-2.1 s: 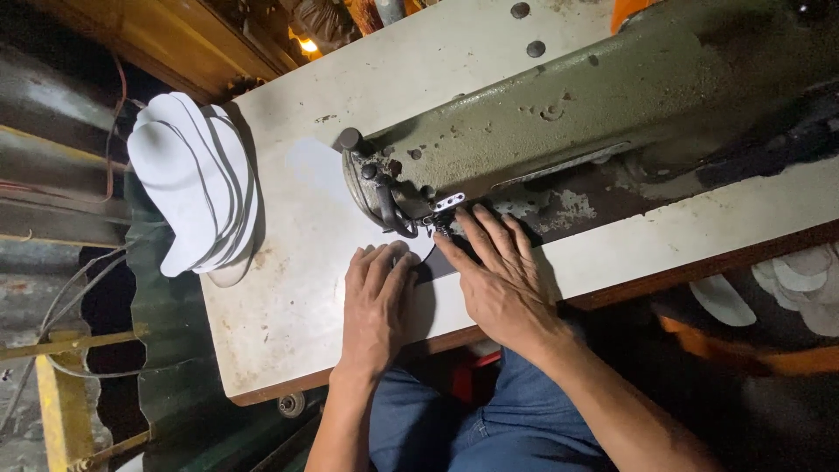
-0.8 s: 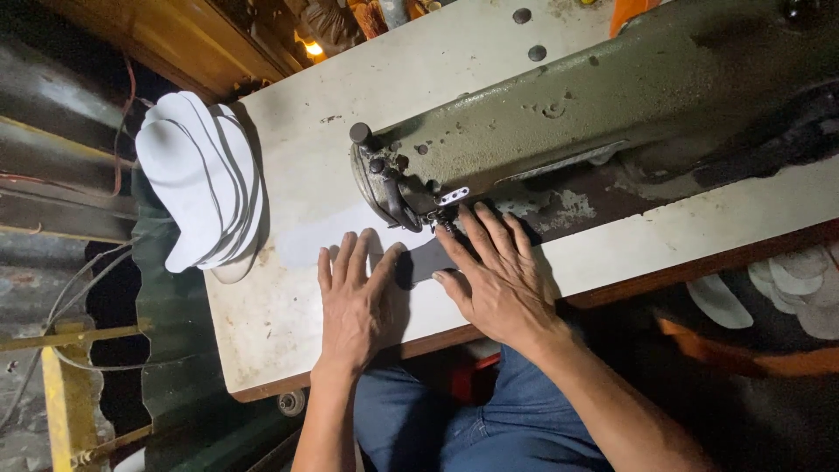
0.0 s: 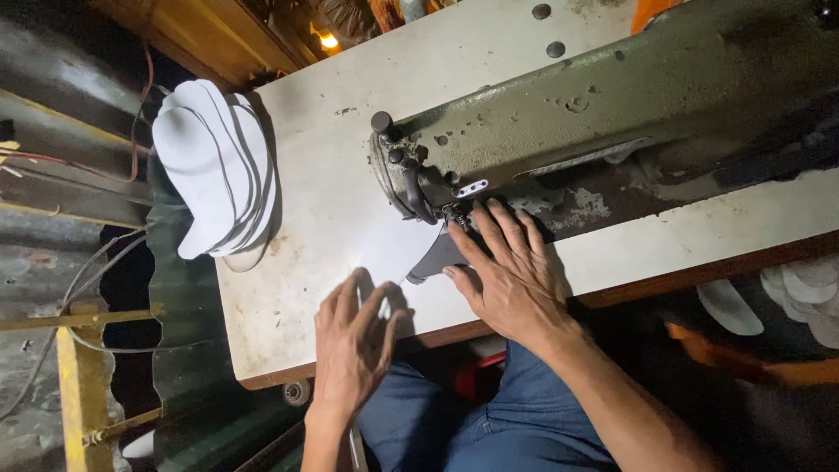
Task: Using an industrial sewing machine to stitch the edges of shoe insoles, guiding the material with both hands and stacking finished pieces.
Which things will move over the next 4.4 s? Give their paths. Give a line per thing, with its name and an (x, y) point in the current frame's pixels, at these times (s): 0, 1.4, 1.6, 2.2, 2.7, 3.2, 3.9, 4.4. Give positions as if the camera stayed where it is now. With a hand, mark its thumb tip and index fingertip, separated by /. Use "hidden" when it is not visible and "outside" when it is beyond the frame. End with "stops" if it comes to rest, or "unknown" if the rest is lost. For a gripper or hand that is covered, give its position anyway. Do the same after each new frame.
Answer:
white shoe insole: (387, 260) (437, 268) (436, 266) (436, 258) (430, 250) (430, 240) (422, 228) (418, 203)
left hand: (402, 317)/(391, 283) (463, 345)/(457, 324) (459, 339)/(457, 317) (459, 327)/(460, 303) (463, 315)/(457, 293) (445, 323)/(451, 285) (445, 291)/(443, 271) (439, 284)/(437, 263)
right hand: (450, 271)/(450, 221) (476, 261)/(452, 228) (476, 261)/(451, 228) (477, 261)/(452, 228) (476, 260)/(452, 228) (475, 259)/(452, 227) stops

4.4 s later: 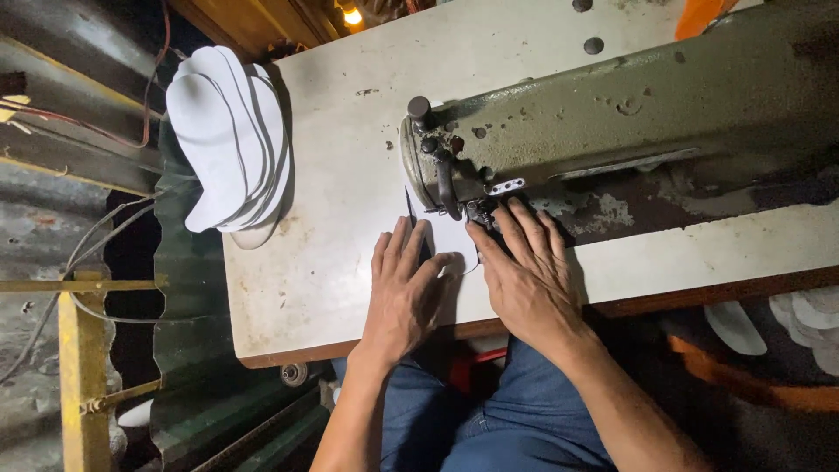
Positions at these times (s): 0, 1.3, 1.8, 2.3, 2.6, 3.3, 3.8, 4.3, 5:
white shoe insole: (438, 194) (425, 164) (424, 157) (409, 158) (388, 176) (379, 235) (409, 258) (451, 274) (449, 263)
left hand: (452, 279)/(452, 258) (447, 252)/(429, 209) (443, 244)/(431, 200) (447, 241)/(428, 195) (443, 244)/(425, 207) (444, 265)/(438, 233) (432, 296)/(416, 256) (473, 363)/(453, 316) (461, 350)/(449, 311)
right hand: (487, 257)/(469, 229) (472, 260)/(467, 226) (464, 264)/(466, 225) (460, 260)/(466, 217) (465, 255)/(472, 212) (472, 256)/(476, 212) (469, 253)/(476, 215) (485, 248)/(474, 212) (509, 311)/(511, 273)

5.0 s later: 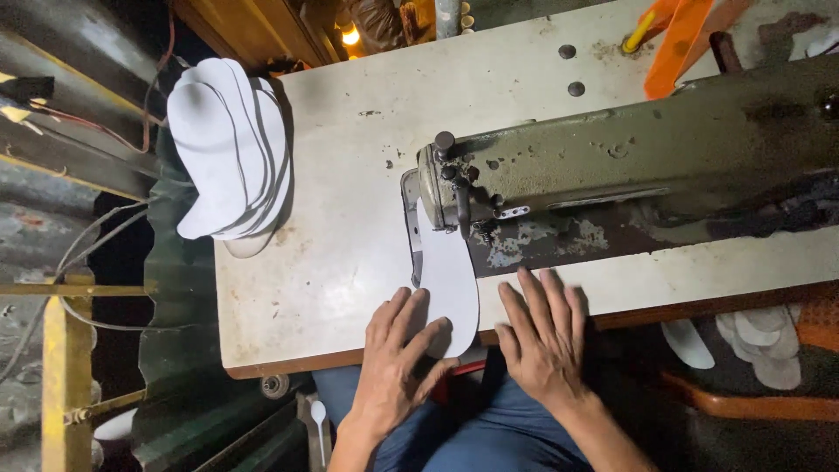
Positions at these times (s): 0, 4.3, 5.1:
white shoe insole: (444, 277) (434, 211) (433, 198)
left hand: (455, 359)/(444, 322) (449, 289)/(429, 251) (445, 278)/(428, 237)
right hand: (498, 323)/(502, 287) (775, 350)/(766, 323) (462, 272)/(475, 237)

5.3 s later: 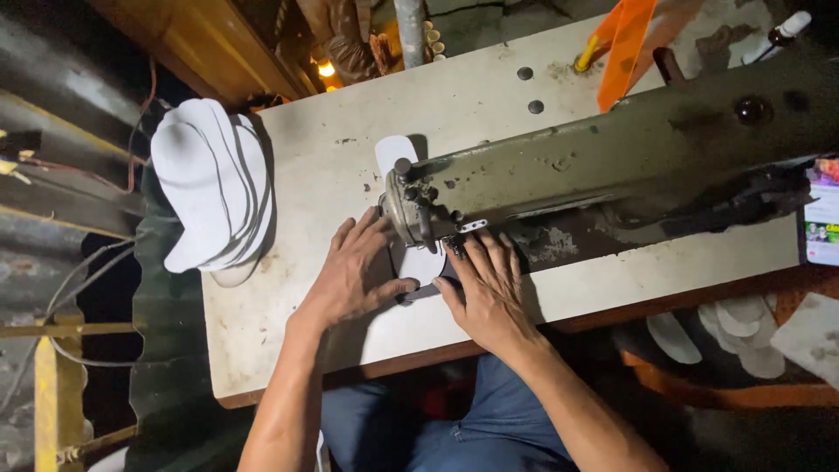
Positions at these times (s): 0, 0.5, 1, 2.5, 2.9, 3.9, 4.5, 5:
white shoe insole: (406, 212) (403, 210) (401, 209) (373, 223) (367, 260) (428, 302) (428, 293) (422, 279)
left hand: (417, 287)/(401, 234) (425, 282)/(403, 210) (414, 277)/(400, 204) (421, 281)/(387, 230) (418, 306)/(383, 261) (463, 377)/(443, 334) (457, 365)/(431, 315) (454, 349)/(428, 304)
right hand: (438, 281)/(447, 248) (442, 281)/(454, 255) (590, 275)/(572, 252) (437, 294)/(447, 254) (438, 295)/(447, 254) (453, 283)/(446, 254) stops

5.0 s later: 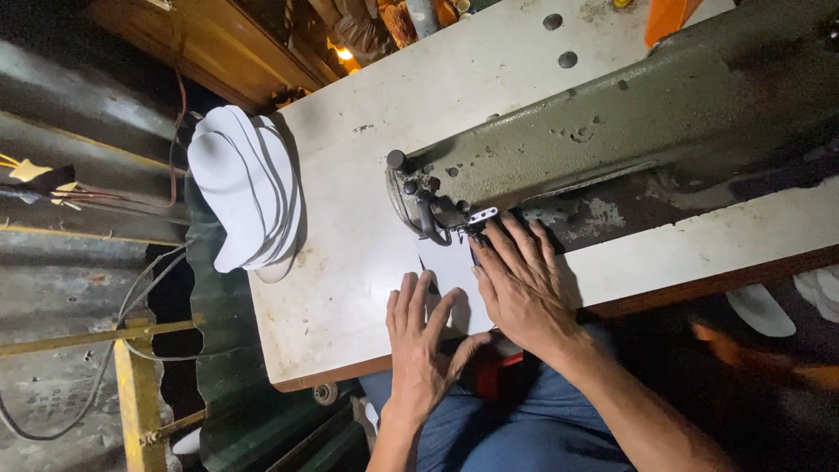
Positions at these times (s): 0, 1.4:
white shoe insole: (447, 265) (432, 228)
left hand: (486, 336)/(456, 290) (478, 298)/(442, 258)

